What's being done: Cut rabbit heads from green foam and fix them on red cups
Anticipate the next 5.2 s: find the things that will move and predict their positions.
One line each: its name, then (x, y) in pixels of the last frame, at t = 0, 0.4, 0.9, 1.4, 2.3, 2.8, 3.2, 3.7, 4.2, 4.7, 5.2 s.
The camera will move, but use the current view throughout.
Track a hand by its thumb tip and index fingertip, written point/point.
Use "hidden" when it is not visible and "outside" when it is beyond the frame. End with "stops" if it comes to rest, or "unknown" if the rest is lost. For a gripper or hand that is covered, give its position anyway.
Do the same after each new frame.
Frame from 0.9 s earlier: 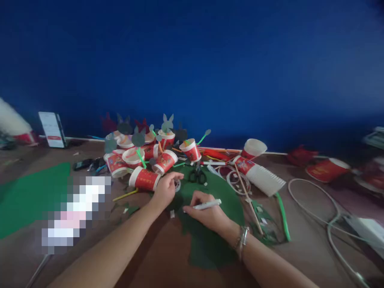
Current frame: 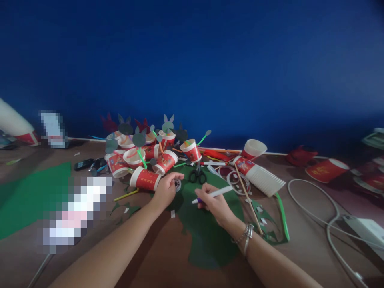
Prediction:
white marker with purple grip: (213, 194) (210, 197) (209, 205) (208, 206) (208, 205) (212, 203) (211, 205) (209, 206) (211, 205) (211, 204) (215, 200)
right hand: (196, 190)/(203, 200) (193, 197)/(200, 205) (192, 203)/(200, 209) (192, 203)/(200, 209) (192, 203)/(200, 209) (194, 201)/(201, 205) (193, 203)/(201, 208) (193, 204)/(201, 209) (197, 202)/(203, 208) (196, 202)/(203, 207) (198, 196)/(205, 205)

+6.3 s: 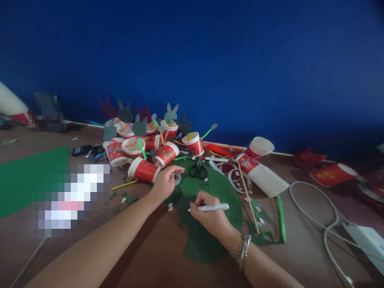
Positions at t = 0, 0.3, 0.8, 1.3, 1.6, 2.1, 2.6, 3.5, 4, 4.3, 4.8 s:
white marker with purple grip: (209, 208) (208, 208) (208, 208) (208, 207) (208, 208) (216, 199) (211, 204) stops
right hand: (193, 205)/(200, 211) (191, 205)/(198, 210) (191, 204)/(198, 210) (191, 204)/(199, 211) (191, 204)/(198, 210) (197, 191)/(204, 203) (193, 200)/(202, 208) (193, 200)/(201, 208) (194, 198)/(201, 207) (195, 200)/(203, 209) (192, 201)/(200, 209)

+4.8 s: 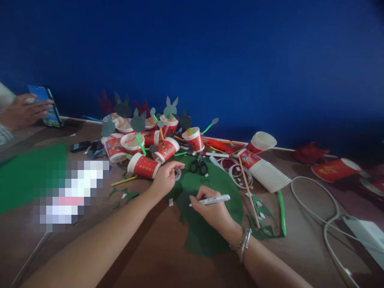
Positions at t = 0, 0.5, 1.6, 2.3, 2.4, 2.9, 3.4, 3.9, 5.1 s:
white marker with purple grip: (211, 201) (211, 201) (211, 200) (211, 200) (215, 196) (222, 188) (217, 192) (219, 189) (216, 186)
left hand: (173, 169)/(185, 166) (173, 170)/(184, 166) (173, 170)/(185, 167) (173, 170)/(185, 166) (173, 170)/(185, 166) (173, 170)/(185, 166) (174, 169)/(185, 167) (174, 172)/(187, 167) (191, 199)/(202, 198)
right hand: (193, 197)/(201, 204) (195, 198)/(203, 205) (194, 197)/(203, 204) (194, 196)/(203, 204) (196, 192)/(205, 201) (205, 180)/(210, 192) (200, 187)/(206, 193) (202, 181)/(205, 192) (219, 183)/(215, 173)

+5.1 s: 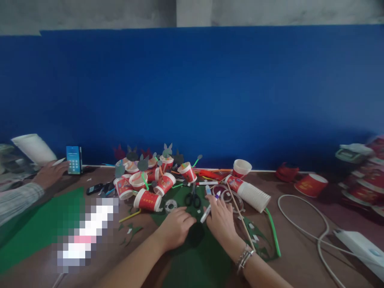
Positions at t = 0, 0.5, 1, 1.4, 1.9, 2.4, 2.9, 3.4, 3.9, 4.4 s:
white marker with purple grip: (208, 211) (218, 200) (187, 190) (186, 187) (189, 187) (194, 198) (202, 196) (199, 199) (199, 202) (187, 184)
small marker cap: hidden hidden hidden hidden hidden (176, 197) (179, 199) (182, 209) (185, 211) (181, 189)
left hand: (187, 225)/(196, 224) (192, 229)/(201, 221) (177, 210)/(181, 215) (176, 205)/(180, 211) (177, 203)/(181, 208) (180, 200)/(183, 195) (182, 203)/(186, 202) (187, 212)/(190, 213) (188, 213)/(191, 215) (175, 197)/(176, 192)
right hand: (210, 208)/(205, 199) (213, 199)/(212, 193) (192, 187)/(185, 186) (189, 184)/(184, 185) (194, 184)/(187, 182) (185, 197)/(191, 197) (203, 190)/(198, 201) (197, 196)/(193, 205) (196, 196)/(195, 204) (191, 196)/(192, 193)

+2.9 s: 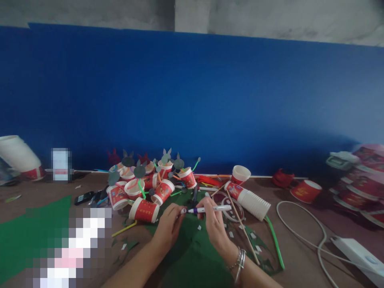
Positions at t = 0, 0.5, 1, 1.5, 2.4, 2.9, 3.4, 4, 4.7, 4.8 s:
white marker with purple grip: (209, 210) (205, 212) (204, 214) (189, 192) (193, 199) (193, 199) (193, 199) (193, 199) hidden hidden
small marker cap: (182, 211) (186, 222) (189, 224) (183, 198) (178, 200) (178, 200) hidden hidden hidden hidden
black-handled scissors: (194, 197) (194, 197) (194, 197) (194, 197) (223, 255) (251, 220) (260, 209) (217, 252) (208, 248) (209, 248)
rounded dark green foam sheet: (197, 252) (197, 252) (197, 252) (197, 252) (199, 259) (207, 234) (202, 224) (163, 179) (176, 187) (177, 187)
left hand: (183, 214)/(188, 212) (189, 223)/(192, 224) (190, 224)/(192, 226) (175, 206)/(176, 200) (162, 249)/(160, 242) (183, 227)/(182, 238) (201, 240)/(196, 242) (163, 195)/(161, 199) (170, 201)/(168, 210) (171, 202)/(169, 209)
right hand: (206, 200)/(201, 212) (199, 206)/(196, 216) (198, 206)/(197, 215) (191, 204)/(192, 201) (210, 233)/(212, 240) (237, 207)/(236, 213) (250, 200)/(251, 204) (205, 254)/(203, 235) (200, 243)/(196, 234) (199, 242)/(195, 234)

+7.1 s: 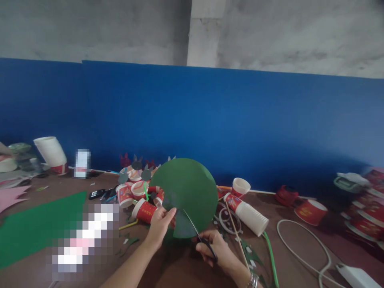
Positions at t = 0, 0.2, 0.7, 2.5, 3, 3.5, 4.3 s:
black-handled scissors: (199, 238) (199, 237) (202, 240) hidden hidden (202, 247) (203, 230)
rounded dark green foam sheet: (186, 197) (185, 197) (188, 204) (197, 207) (197, 206) (181, 200) (199, 214)
left hand: (177, 208)/(175, 215) (178, 209)/(175, 217) (181, 212)/(177, 220) (190, 220)/(189, 234) (189, 218)/(188, 233) (179, 208)/(176, 214) (192, 223)/(192, 231)

